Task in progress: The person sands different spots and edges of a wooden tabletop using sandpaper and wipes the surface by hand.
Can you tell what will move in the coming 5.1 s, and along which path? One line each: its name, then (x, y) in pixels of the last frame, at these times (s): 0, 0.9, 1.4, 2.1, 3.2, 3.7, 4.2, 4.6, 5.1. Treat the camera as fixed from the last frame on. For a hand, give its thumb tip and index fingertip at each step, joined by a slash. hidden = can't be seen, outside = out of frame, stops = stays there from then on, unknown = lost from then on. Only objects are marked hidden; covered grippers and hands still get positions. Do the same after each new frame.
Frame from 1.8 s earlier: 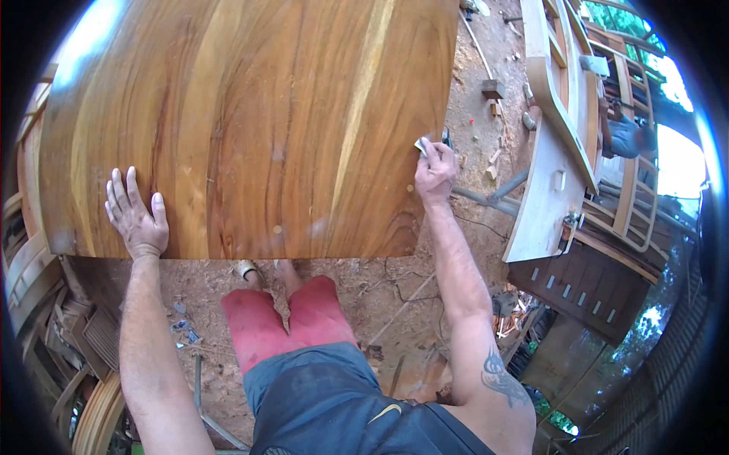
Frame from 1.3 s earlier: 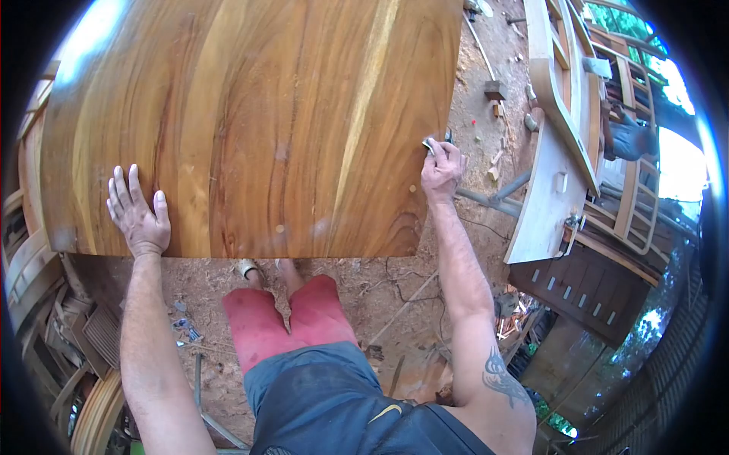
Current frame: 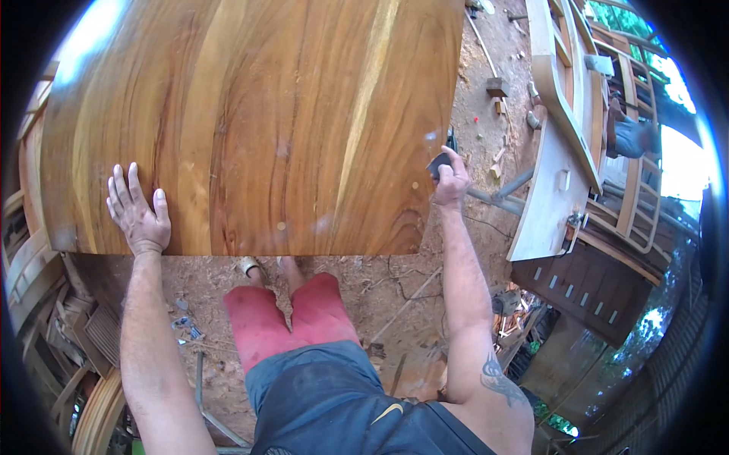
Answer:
folded piece of sandpaper: (439, 166) (422, 163) (428, 164) (434, 167) (428, 152) (431, 153) (424, 154) (426, 153) (432, 152)
right hand: (444, 165)/(445, 146) (431, 160)/(435, 137) (433, 160)/(426, 153) (441, 165)/(440, 156) (434, 163)/(432, 147) (433, 163)/(431, 148) (429, 164)/(427, 150) (432, 164)/(428, 149) (435, 161)/(434, 147)

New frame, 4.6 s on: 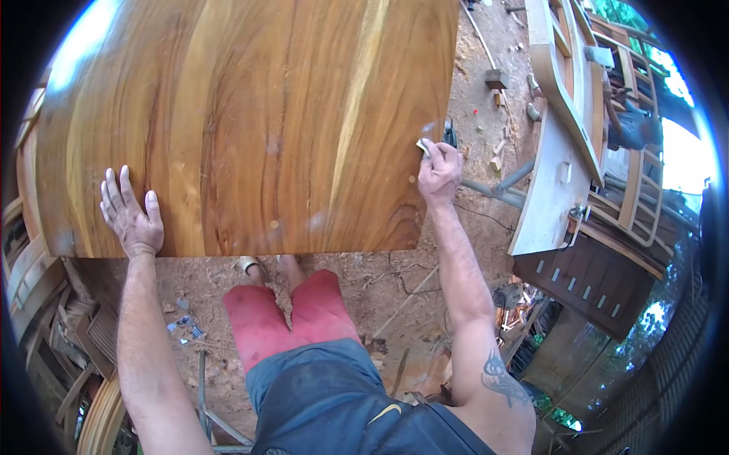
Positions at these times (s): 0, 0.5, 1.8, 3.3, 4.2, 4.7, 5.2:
folded piece of sandpaper: (423, 146) (429, 145) (417, 176) (288, 151) (278, 148) (312, 168) (327, 225)
right hand: (429, 157)/(425, 142) (433, 154)/(431, 139) (427, 169)/(424, 144) (292, 166)/(278, 144) (282, 167)/(266, 149) (318, 176)/(305, 160) (334, 235)/(320, 215)

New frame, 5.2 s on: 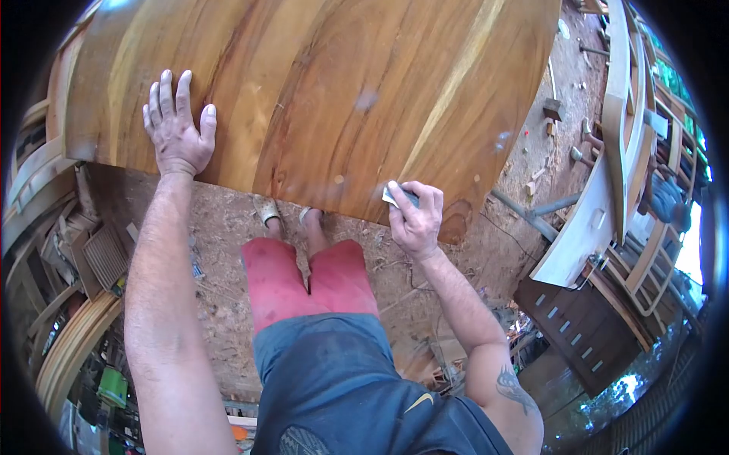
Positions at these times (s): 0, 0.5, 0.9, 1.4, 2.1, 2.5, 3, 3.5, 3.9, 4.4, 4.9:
folded piece of sandpaper: (394, 197) (383, 201) (382, 204) (301, 204) (298, 201) (293, 201) (289, 202) (288, 203) (293, 198) (292, 198) hidden
right hand: (396, 208)/(392, 184) (388, 213)/(379, 190) (384, 215)/(375, 194) (313, 216)/(296, 195) (309, 211)/(291, 191) (306, 211)/(288, 193) (304, 210)/(285, 193) (302, 212)/(284, 195) (306, 204)/(290, 189) (306, 203)/(289, 189) (304, 246)/(309, 240)

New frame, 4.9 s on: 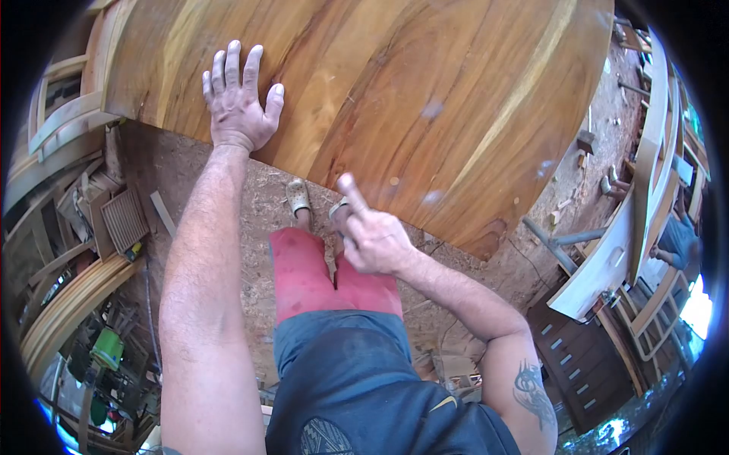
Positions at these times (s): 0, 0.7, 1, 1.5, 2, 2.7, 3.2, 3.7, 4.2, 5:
folded piece of sandpaper: hidden hidden hidden (384, 279) (427, 296) (431, 297) (397, 242) (245, 251) (238, 192) (196, 84)
right hand: (350, 241)/(355, 236) (351, 260)/(353, 254) (349, 273)/(352, 266) (387, 280)/(388, 273) (430, 293)/(433, 289) (436, 293)/(434, 295) (393, 251)/(394, 245) (237, 239)/(240, 243) (229, 176)/(234, 185) (190, 73)/(195, 81)

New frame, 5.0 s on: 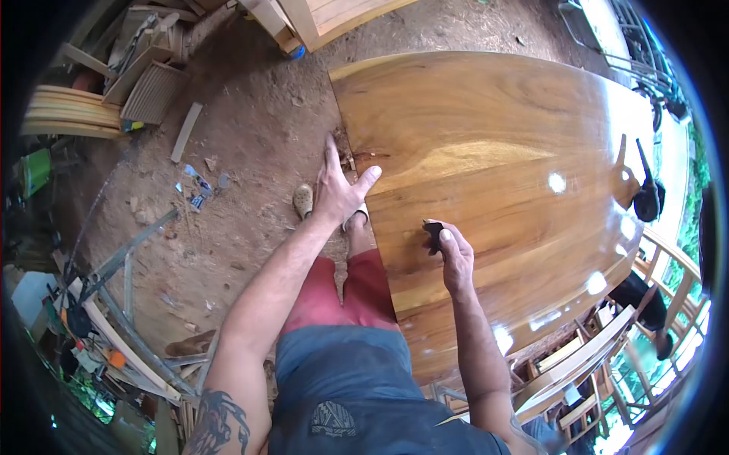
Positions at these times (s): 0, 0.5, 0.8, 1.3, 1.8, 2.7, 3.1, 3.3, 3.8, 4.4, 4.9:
folded piece of sandpaper: (434, 235) (430, 227) (435, 226) (437, 223) (372, 166) (372, 162) (367, 164) (368, 161) (366, 161) (370, 159) (372, 160)
left hand: (377, 169)/(330, 133) (375, 146)/(358, 132) (368, 148)/(361, 136) (324, 83)/(314, 68) (366, 50)/(354, 66) stops
right hand: (443, 230)/(429, 221) (442, 219)/(424, 217) (451, 215)/(429, 218) (447, 213)/(429, 210) (376, 181)/(376, 154) (376, 173)/(371, 153) (373, 176)/(367, 158) (374, 174)/(369, 156) stops

